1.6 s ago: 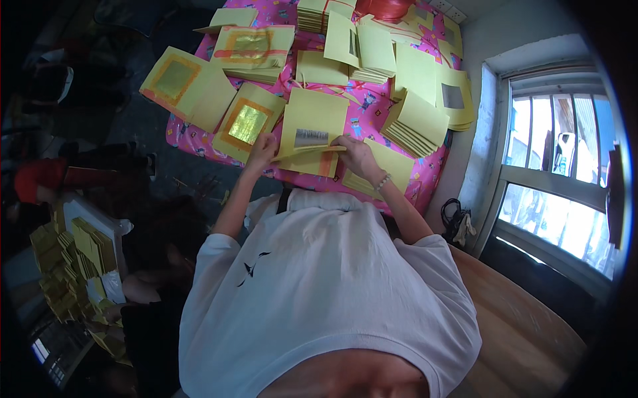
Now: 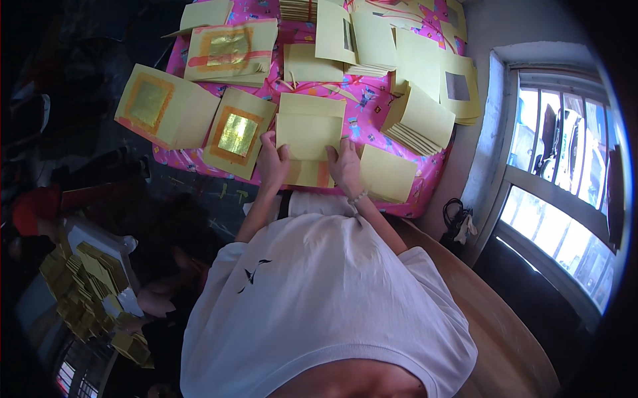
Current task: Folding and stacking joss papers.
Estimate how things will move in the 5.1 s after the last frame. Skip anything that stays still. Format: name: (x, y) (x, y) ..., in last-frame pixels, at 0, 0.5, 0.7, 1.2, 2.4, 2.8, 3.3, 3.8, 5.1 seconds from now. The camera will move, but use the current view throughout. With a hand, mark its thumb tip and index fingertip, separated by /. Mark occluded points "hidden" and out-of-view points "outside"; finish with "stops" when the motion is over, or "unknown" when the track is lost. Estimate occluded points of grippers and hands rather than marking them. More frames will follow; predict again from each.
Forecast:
yellow joss paper sheaf with silver foil: (308, 138) (308, 138) (308, 137) (308, 135) (308, 135) (308, 136) (307, 135) (307, 135) (306, 120)
left hand: (286, 147)/(273, 135) (286, 145)/(273, 133) (286, 145)/(276, 134) (299, 149)/(296, 139) (309, 153)/(296, 139) (307, 153)/(295, 139) (293, 153)/(288, 139) (283, 152)/(285, 137) (277, 133)/(263, 122)
right hand: (330, 148)/(340, 143) (329, 147)/(341, 142) (329, 147)/(340, 142) (328, 146)/(339, 142) (318, 156)/(326, 151) (317, 155)/(328, 148) (311, 156)/(322, 146) (305, 158)/(322, 147) (302, 156)/(313, 146)

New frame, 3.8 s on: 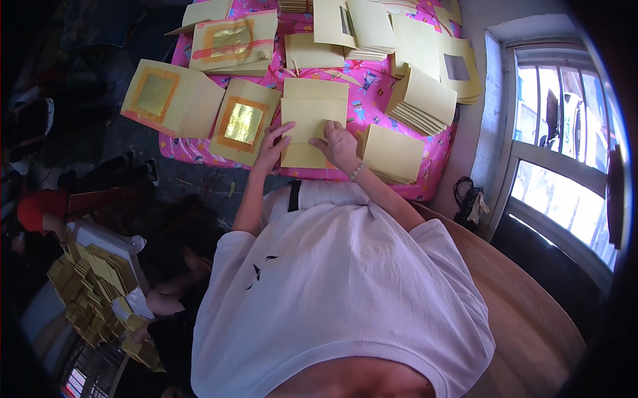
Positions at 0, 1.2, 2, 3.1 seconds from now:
yellow joss paper sheaf with silver foil: (313, 120) (311, 105) (387, 144) (386, 150)
left hand: (290, 138)/(291, 124) (284, 119)/(269, 109) (362, 147)/(355, 126) (366, 158)/(355, 139)
right hand: (313, 143)/(328, 131) (309, 140)/(319, 130) (407, 158)/(417, 148) (390, 167)/(394, 158)

